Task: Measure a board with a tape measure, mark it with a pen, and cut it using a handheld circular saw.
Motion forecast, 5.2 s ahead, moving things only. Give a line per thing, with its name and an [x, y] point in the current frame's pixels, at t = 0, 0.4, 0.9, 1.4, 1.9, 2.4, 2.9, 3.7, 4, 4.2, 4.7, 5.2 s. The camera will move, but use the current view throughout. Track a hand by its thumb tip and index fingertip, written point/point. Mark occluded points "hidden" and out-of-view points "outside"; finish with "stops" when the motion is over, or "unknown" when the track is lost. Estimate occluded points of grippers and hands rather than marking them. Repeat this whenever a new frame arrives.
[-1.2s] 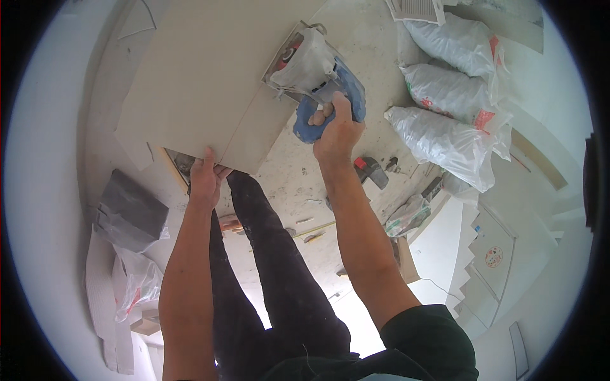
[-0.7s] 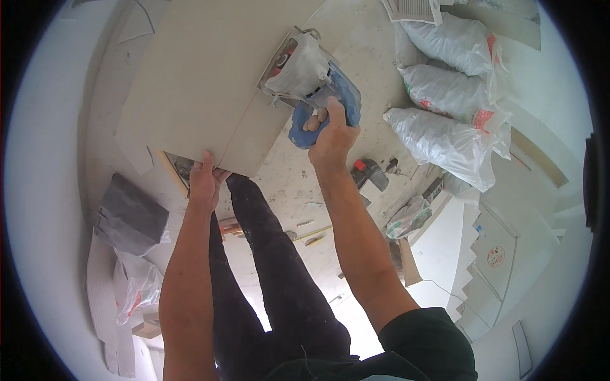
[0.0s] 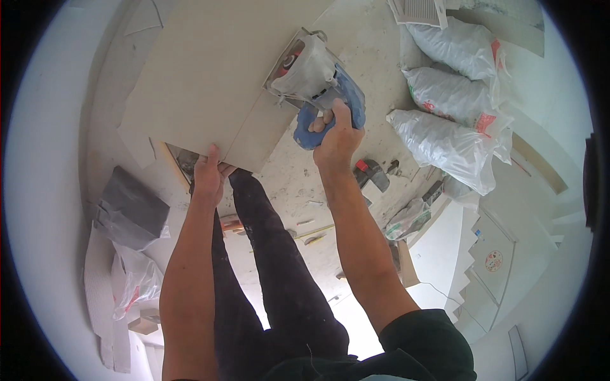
narrow beige board strip: [260, 136] [260, 136] [260, 136] [260, 136] [263, 131] [263, 128] [264, 124] [265, 121] [267, 121] stops
left hand: [213, 144]/[220, 141] [213, 142]/[223, 140] [213, 140]/[223, 139] [232, 147]/[229, 139] [254, 155]/[252, 147] [256, 151]/[252, 143] [257, 148]/[254, 141] [260, 146]/[257, 138] [261, 146]/[258, 139] [262, 146]/[259, 138] stops

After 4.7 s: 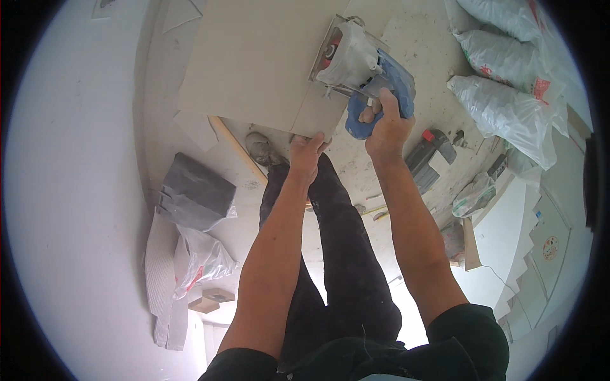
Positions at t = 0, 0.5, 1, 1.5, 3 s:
blue handheld circular saw: [362, 71] [362, 72] [362, 72] [363, 73] [346, 87]
narrow beige board strip: [324, 106] [323, 104] [324, 103] [324, 103] [362, 195]
left hand: [321, 132]/[318, 123] [323, 130]/[319, 121] [324, 129]/[320, 119] [324, 128]/[322, 118] [314, 143]/[319, 136]
right hand: [383, 90]/[382, 93] [383, 91]/[381, 100] [382, 91]/[381, 95] [382, 91]/[380, 100] [403, 92]/[389, 96]

